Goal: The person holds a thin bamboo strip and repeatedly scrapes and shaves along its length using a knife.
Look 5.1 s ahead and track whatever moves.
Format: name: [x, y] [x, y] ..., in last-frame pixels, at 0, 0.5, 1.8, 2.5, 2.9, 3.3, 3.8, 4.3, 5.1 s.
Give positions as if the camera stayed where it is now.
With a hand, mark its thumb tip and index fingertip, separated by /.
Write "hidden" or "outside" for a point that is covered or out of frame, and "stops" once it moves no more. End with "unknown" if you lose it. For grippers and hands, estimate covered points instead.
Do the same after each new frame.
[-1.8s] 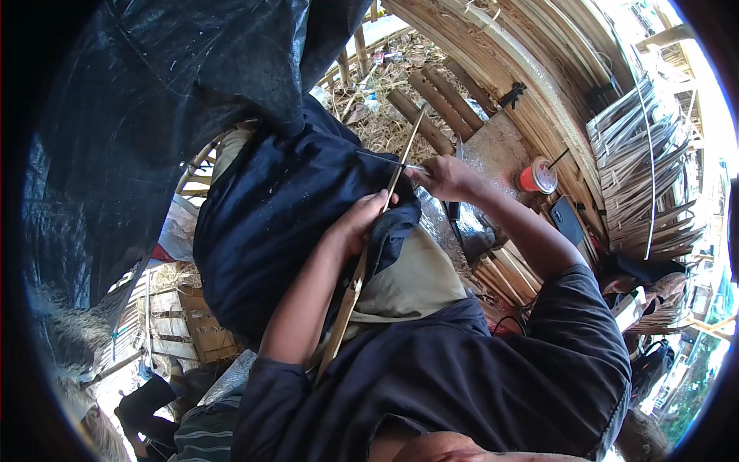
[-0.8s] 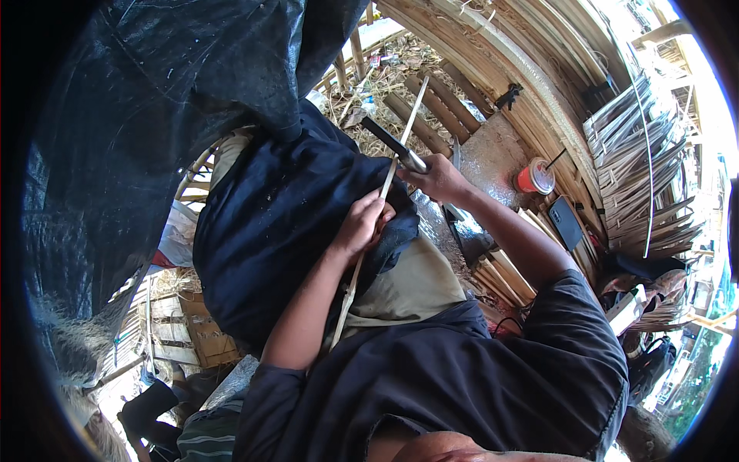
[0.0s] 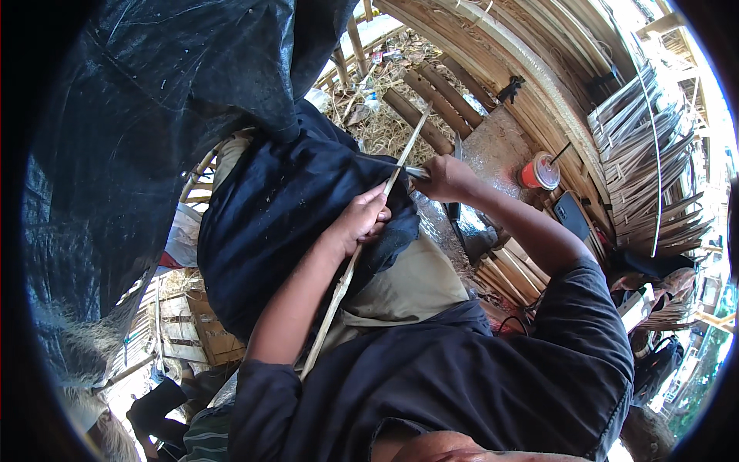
thin bamboo strip: [371, 219] [375, 223] [382, 214] [382, 216] [378, 211] [378, 205] [372, 201] [374, 203] [378, 205]
broad knife with metal handle: [410, 170] [428, 157] [430, 152] [445, 121] [435, 105] [425, 111] [437, 79] [406, 163] [433, 119]
left hand: [386, 195]/[391, 181] [390, 198]/[396, 187] [392, 200]/[397, 184] [391, 204]/[397, 186] [385, 204]/[389, 184] [380, 204]/[386, 183] [375, 200]/[381, 179] [378, 196]/[390, 192] [383, 202]/[391, 203]
right hand: [418, 184]/[432, 180] [448, 161]/[453, 160] [449, 156]/[454, 151] [455, 132]/[460, 131] [449, 113]/[450, 113] [439, 105]/[445, 103] [453, 94]/[458, 92] [427, 167]/[427, 162] [444, 129]/[453, 128]

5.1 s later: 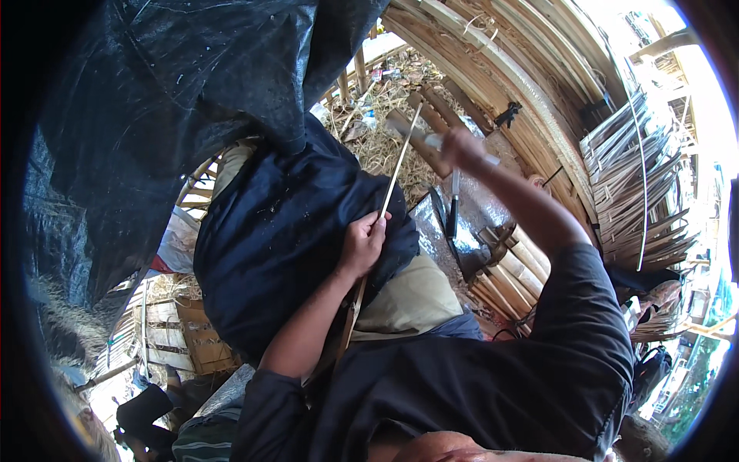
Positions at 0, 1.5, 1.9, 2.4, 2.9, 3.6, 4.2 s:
broad knife with metal handle: [433, 140] [414, 133] [426, 123] [392, 166] [432, 130] [422, 143] [436, 143]
left hand: [385, 219]/[392, 220] [376, 208]/[390, 209] [382, 211]/[392, 208] [375, 208]/[386, 206] unknown
right hand: [443, 151]/[452, 149] [417, 124]/[439, 145] [420, 123]/[441, 142] [397, 154]/[420, 166] [418, 138]/[438, 155] [423, 143]/[446, 160] [434, 143]/[451, 166]

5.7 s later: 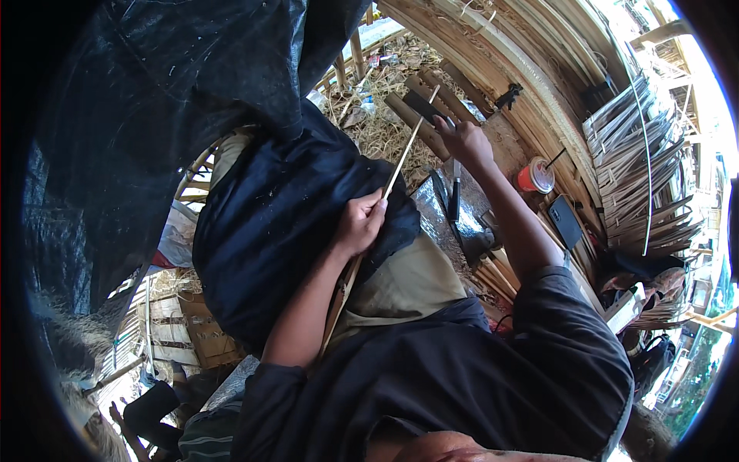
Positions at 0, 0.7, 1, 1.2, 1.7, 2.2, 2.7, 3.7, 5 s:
thin bamboo strip: [379, 207] [373, 208] [375, 208] [377, 206] [376, 210] [372, 214] [374, 217] [372, 216] [418, 192]
broad knife with metal handle: [439, 120] [418, 150] [419, 154] [429, 138] [423, 148] [404, 164] [401, 168] [399, 167] [490, 72]
left hand: [384, 202]/[393, 195] [380, 201]/[388, 192] [380, 199]/[389, 192] [383, 199]/[392, 191] [383, 198]/[393, 190] [383, 194]/[393, 197] [380, 193]/[395, 196] [377, 185]/[386, 196] [393, 215]/[410, 222]
right hand: [427, 130]/[448, 148] [418, 145]/[438, 166] [420, 147]/[442, 171] [418, 146]/[439, 169] [418, 145]/[442, 170] [391, 168]/[423, 189] [400, 165]/[417, 203] [392, 159]/[404, 206] [478, 52]/[479, 82]

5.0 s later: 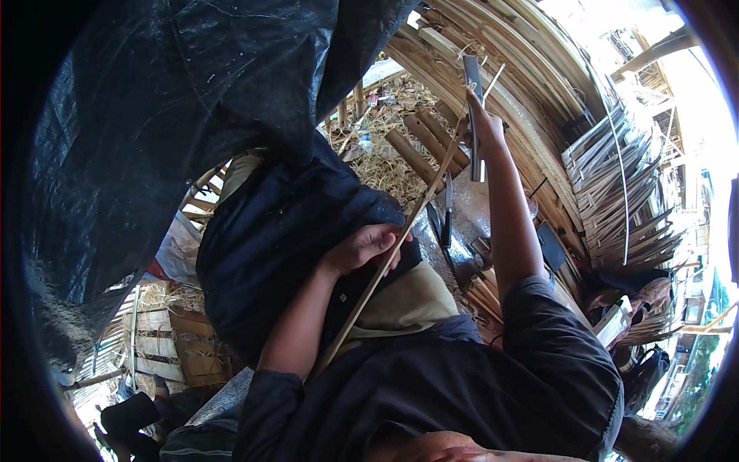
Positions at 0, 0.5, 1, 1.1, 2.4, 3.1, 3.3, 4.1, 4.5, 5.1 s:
thin bamboo strip: [415, 216] [398, 217] [400, 216] [399, 217] stops
broad knife with metal handle: [476, 111] [457, 144] [430, 184] [430, 185] [440, 158] [443, 164] [442, 168] [445, 175] [452, 168] [440, 171]
left hand: [393, 236]/[407, 244] [389, 225]/[401, 231] stops
right hand: [466, 94]/[466, 120] [455, 139]/[462, 167] [417, 200]/[441, 199] [417, 212]/[445, 197] [422, 180]/[436, 166] [430, 179]/[441, 176] [425, 188]/[438, 177] [432, 189]/[458, 187] [441, 185]/[451, 164] [414, 185]/[437, 167]

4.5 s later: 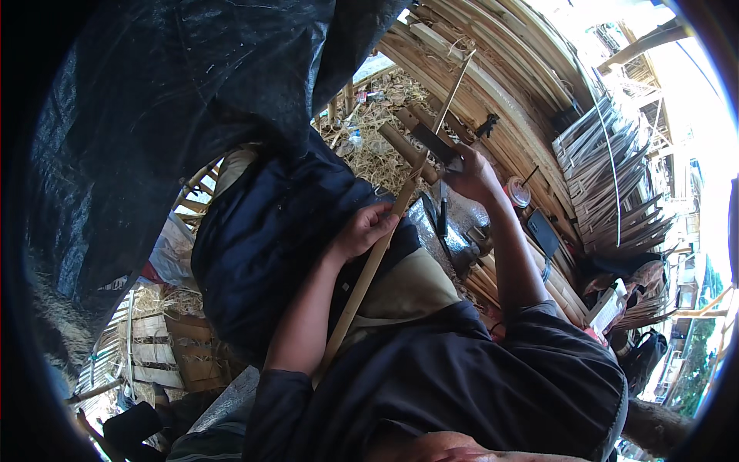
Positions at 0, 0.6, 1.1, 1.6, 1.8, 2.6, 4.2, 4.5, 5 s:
broad knife with metal handle: [450, 157] [440, 159] [442, 163] [435, 169] [431, 173] [440, 123] [450, 126] [435, 157] [430, 160]
left hand: [398, 221]/[402, 218] [398, 220]/[402, 214] [399, 221]/[402, 215] [397, 219]/[402, 216] [396, 218]/[402, 215] [393, 211]/[401, 220] [394, 213]/[395, 231] stops
right hand: [440, 173]/[449, 153] [415, 173]/[436, 156] [421, 169]/[448, 171] [422, 161]/[440, 180] [423, 164]/[436, 193] [421, 114]/[430, 125] [444, 131]/[447, 125] [436, 142]/[442, 142] [438, 150]/[451, 179]

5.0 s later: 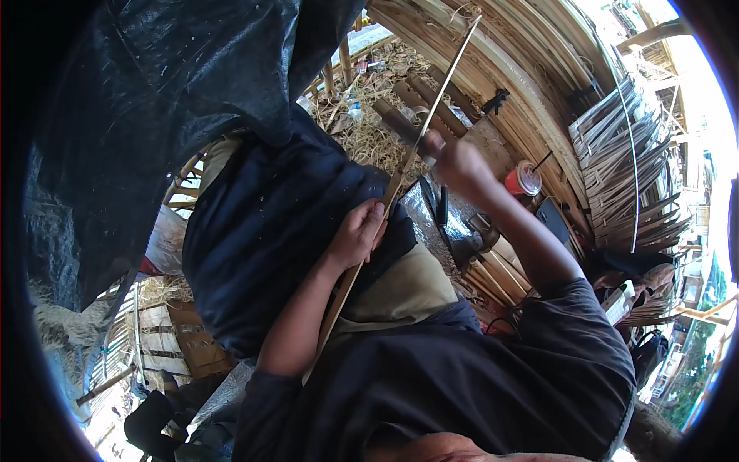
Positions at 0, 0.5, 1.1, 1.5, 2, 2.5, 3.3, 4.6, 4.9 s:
thin bamboo strip: [389, 198] [386, 201] [383, 201] [386, 199] [385, 197] [382, 204] [383, 202] [373, 192] hidden
broad knife with metal handle: [426, 143] [425, 152] [438, 136] [440, 141] [412, 164] [412, 171] [508, 136] [447, 81] [447, 86]
left hand: [380, 204]/[385, 225] [380, 205]/[384, 224] [378, 206]/[383, 223] [377, 205]/[383, 222] [376, 205]/[381, 224] [377, 206]/[379, 226] [375, 201]/[383, 220] [362, 197]/[368, 223] unknown
right hand: [434, 132]/[451, 165] [432, 138]/[443, 168] [443, 131]/[444, 163] [438, 138]/[439, 175] [407, 157]/[424, 195] [407, 158]/[424, 198] [495, 116]/[461, 136] [438, 79]/[450, 99] [436, 82]/[456, 110]

